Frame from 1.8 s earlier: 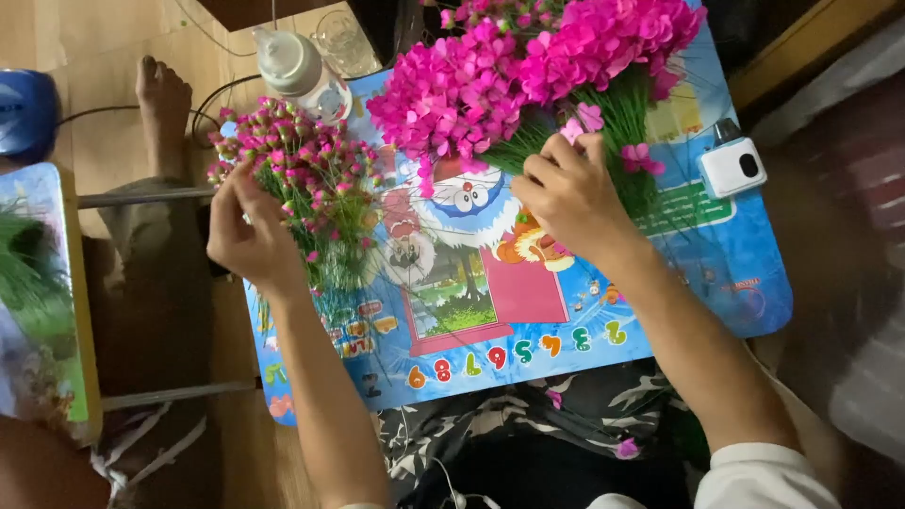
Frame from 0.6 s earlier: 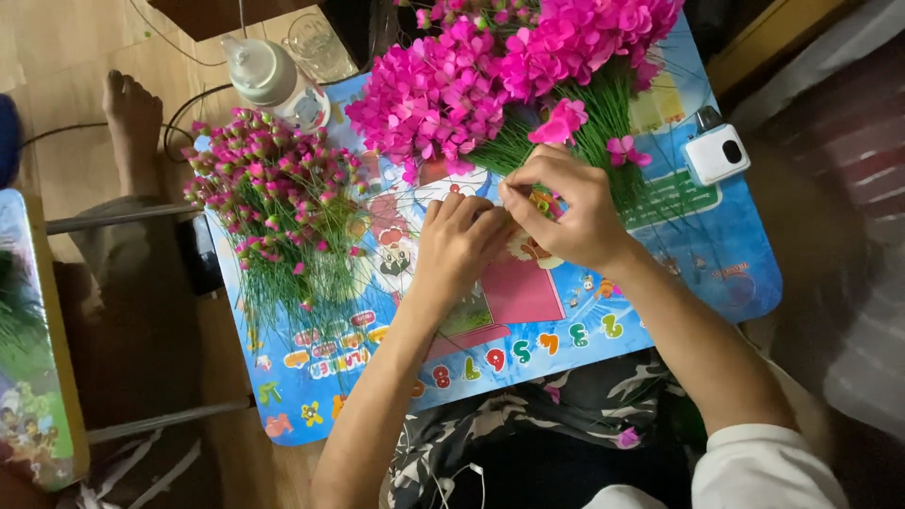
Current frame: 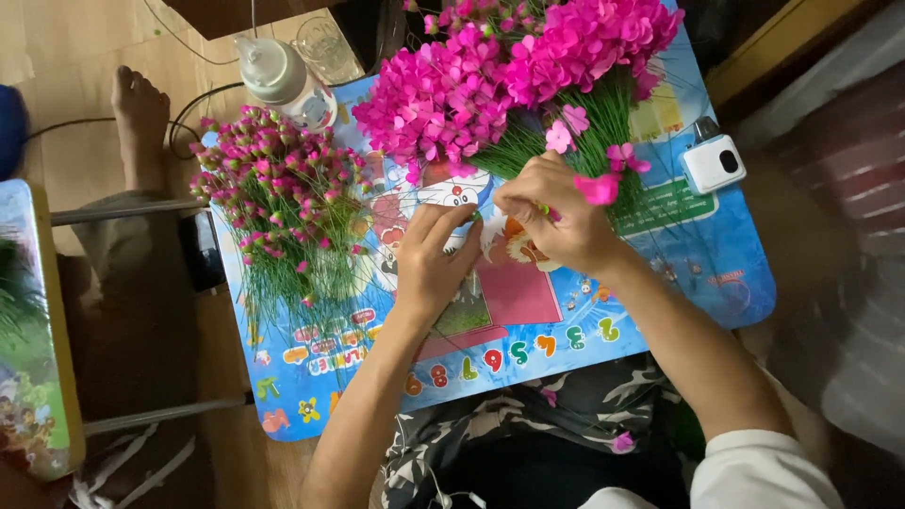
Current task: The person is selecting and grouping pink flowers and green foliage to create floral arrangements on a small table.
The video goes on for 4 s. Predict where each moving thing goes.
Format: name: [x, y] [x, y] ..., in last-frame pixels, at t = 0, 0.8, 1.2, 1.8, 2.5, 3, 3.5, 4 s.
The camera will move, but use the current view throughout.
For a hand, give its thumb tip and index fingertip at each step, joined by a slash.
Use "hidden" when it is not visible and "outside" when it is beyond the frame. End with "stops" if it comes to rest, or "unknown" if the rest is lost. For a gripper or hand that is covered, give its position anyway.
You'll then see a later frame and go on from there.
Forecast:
pink flower on thin green stem: [597, 188] [589, 344] [588, 364] [383, 351] [420, 213] [446, 226] [470, 237] [464, 234]
left hand: [477, 219]/[476, 205] [453, 208]/[449, 201] [454, 217]/[449, 212] [468, 235]/[464, 215] [433, 215]/[426, 200] [461, 231]/[453, 213] [469, 239]/[481, 236] [471, 231]/[461, 254]
right hand: [498, 197]/[490, 198] [472, 254]/[482, 257] [490, 239]/[497, 243] [476, 228]/[460, 201] [596, 117]/[601, 160] [629, 93]/[634, 153] [625, 95]/[625, 152] [609, 106]/[613, 159]

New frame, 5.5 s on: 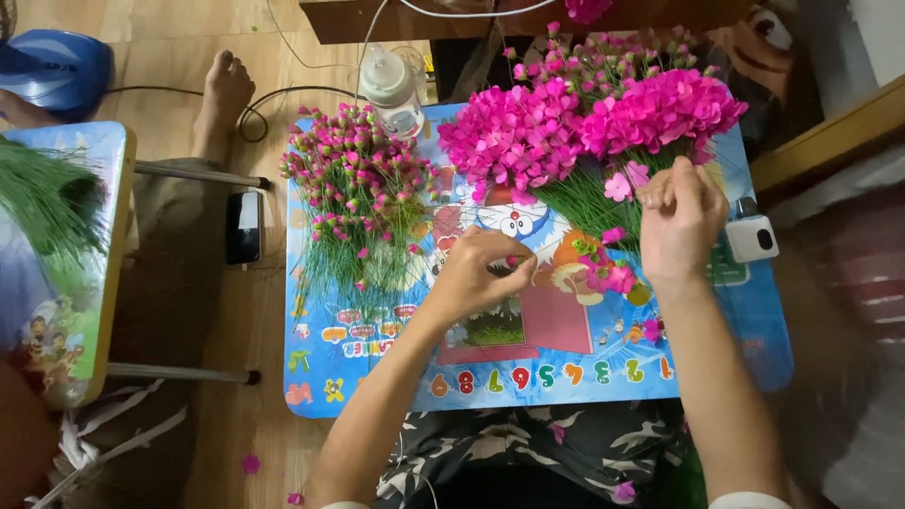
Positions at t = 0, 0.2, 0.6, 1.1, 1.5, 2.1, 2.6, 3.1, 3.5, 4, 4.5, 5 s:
pink flower on thin green stem: [520, 262] [527, 266] [507, 251] [375, 189] hidden hidden hidden hidden hidden hidden hidden hidden
pink flower on thin green stem: hidden hidden hidden hidden hidden hidden [644, 173] [656, 162] [687, 158] [620, 291] [456, 231] [470, 229]
left hand: [536, 263]/[534, 264] [540, 270]/[539, 268] [520, 249]/[524, 248] [373, 175]/[378, 166] [463, 202]/[470, 197] [530, 248]/[550, 237] [577, 255]/[577, 258] [539, 225]/[544, 214] [532, 218]/[536, 208] [541, 220]/[547, 214] [547, 226]/[547, 211] [484, 234]/[482, 220]
right hand: [686, 158]/[672, 204] [687, 157]/[676, 204] [681, 161]/[685, 192] [509, 265]/[538, 273] [546, 225]/[560, 226] [580, 193]/[582, 197] [585, 203]/[588, 201] [572, 210]/[571, 211] [585, 200]/[583, 202] [539, 232]/[548, 228] [564, 219]/[561, 221] [602, 190]/[606, 207]

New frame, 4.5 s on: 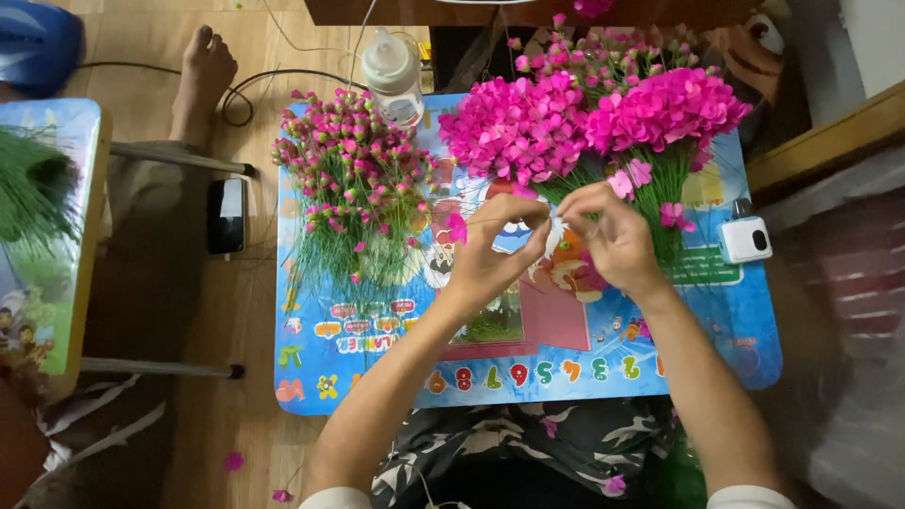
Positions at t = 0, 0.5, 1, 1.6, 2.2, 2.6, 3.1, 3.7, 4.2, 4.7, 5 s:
pink flower on thin green stem: [457, 228] [470, 226] [477, 226] [476, 232] [488, 261] [487, 258] [476, 249] [474, 247] [486, 238] [407, 173] [314, 153]
left hand: [551, 225]/[553, 210] [486, 231]/[485, 217] [488, 232]/[487, 221] [490, 241]/[486, 225] [491, 272]/[501, 265] [489, 266]/[497, 264] [492, 254]/[479, 255] [487, 254]/[481, 242] [493, 240]/[487, 228] [406, 178]/[412, 163] [316, 164]/[316, 147]
right hand: [565, 218]/[562, 220] [602, 191]/[605, 208] [622, 176]/[620, 203] [632, 168]/[624, 203] [620, 170]/[612, 207] [624, 169]/[616, 203] [612, 177]/[605, 200] [620, 169]/[611, 204] [629, 167]/[618, 206] [594, 185]/[599, 217] [536, 255]/[551, 238]

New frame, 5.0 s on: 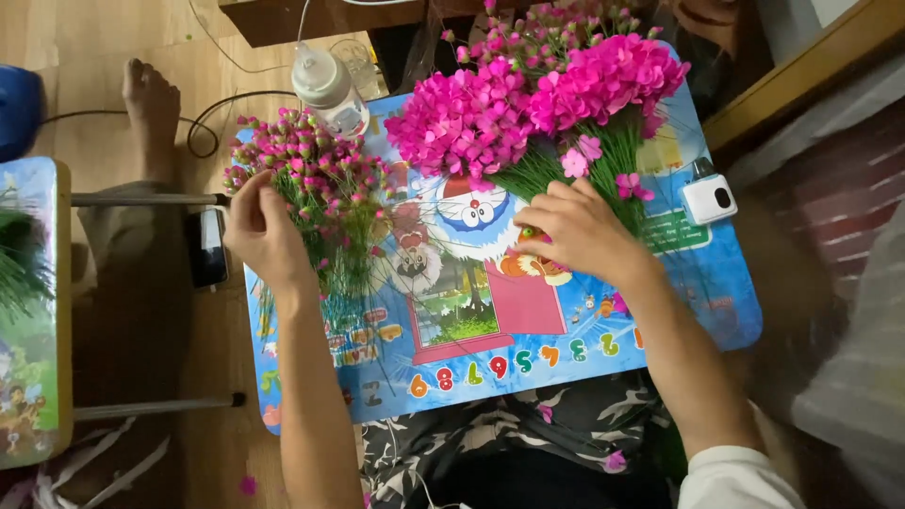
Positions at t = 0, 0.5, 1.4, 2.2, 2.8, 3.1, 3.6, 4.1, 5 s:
pink flower on thin green stem: hidden hidden [590, 150] [627, 184] [575, 292] [378, 262] [404, 218] [445, 218] [452, 237]
left hand: [270, 187]/[267, 171] [442, 232]/[442, 215] [477, 236]/[484, 233] [477, 235]/[480, 228] [475, 240]/[483, 232] [467, 240]/[474, 230] [427, 218]/[420, 204] [455, 229]/[445, 215] [453, 240]/[463, 232]
right hand: [507, 247]/[521, 228] [495, 239]/[493, 234] [531, 183]/[542, 184] [526, 218]/[516, 226] [478, 266]/[489, 252] [475, 254]/[468, 233] [571, 165]/[567, 188] [621, 138]/[624, 192] [619, 141]/[620, 198]

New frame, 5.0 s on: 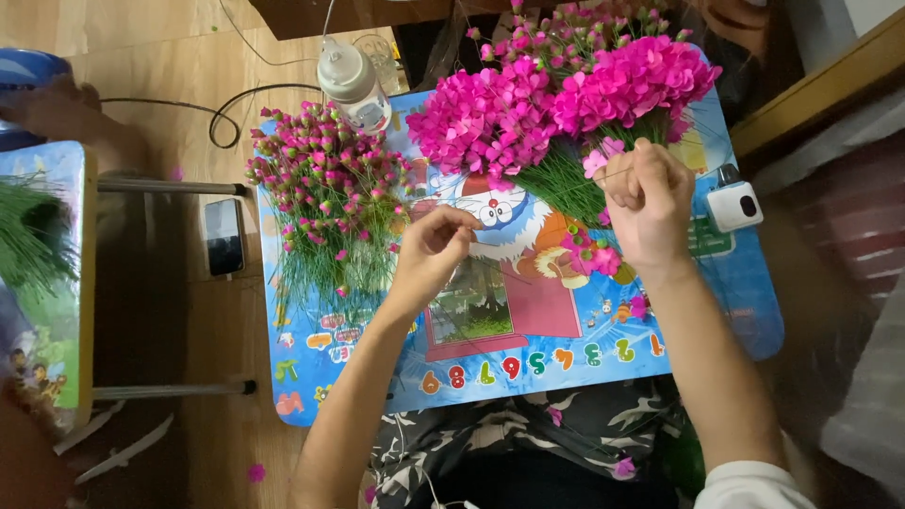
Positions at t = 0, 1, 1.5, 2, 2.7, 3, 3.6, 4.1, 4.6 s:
pink flower on thin green stem: [468, 232] [464, 220] [476, 237] [474, 232] [414, 187] [312, 182] hidden hidden hidden
pink flower on thin green stem: hidden hidden hidden hidden hidden hidden hidden [618, 149] [765, 118]
left hand: [469, 235]/[479, 227] [472, 228]/[475, 213] [474, 240]/[476, 224] [474, 229]/[479, 242] [415, 203]/[417, 179] [297, 182]/[320, 178] [334, 172]/[348, 174] [570, 246]/[570, 244] [529, 231]/[537, 229]
right hand: [645, 140]/[642, 199] [628, 171]/[606, 190] [646, 136]/[621, 164] [643, 137]/[620, 167] [597, 144]/[582, 174] [543, 190]/[560, 176] [568, 169]/[578, 179] [581, 171]/[584, 169] [564, 191]/[555, 197]

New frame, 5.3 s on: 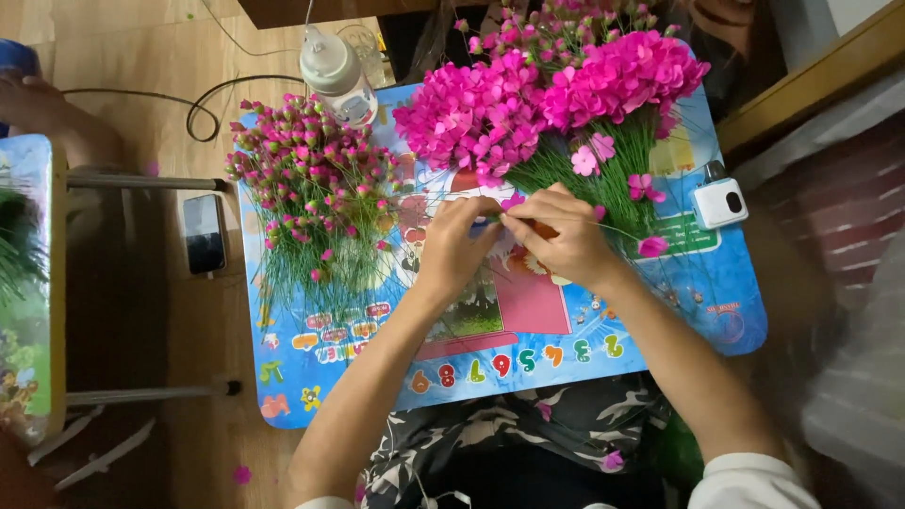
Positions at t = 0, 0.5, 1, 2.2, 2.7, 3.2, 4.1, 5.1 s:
pink flower on thin green stem: [652, 246] [533, 153] [438, 191] [450, 191] [477, 194] [486, 204] [492, 222] [481, 203]
left hand: [502, 224]/[502, 208] [509, 226]/[512, 222] [507, 210]/[498, 196] [470, 199]/[456, 180] [492, 209]/[478, 189] [492, 212]/[496, 199] [503, 232]/[501, 215] [488, 210]/[489, 199]
right hand: [503, 216]/[505, 218] [498, 232]/[519, 230] [523, 212]/[523, 209] [582, 168]/[588, 194] [620, 143]/[611, 179] [628, 137]/[610, 179] [631, 133]/[615, 173] [626, 135]/[609, 169]

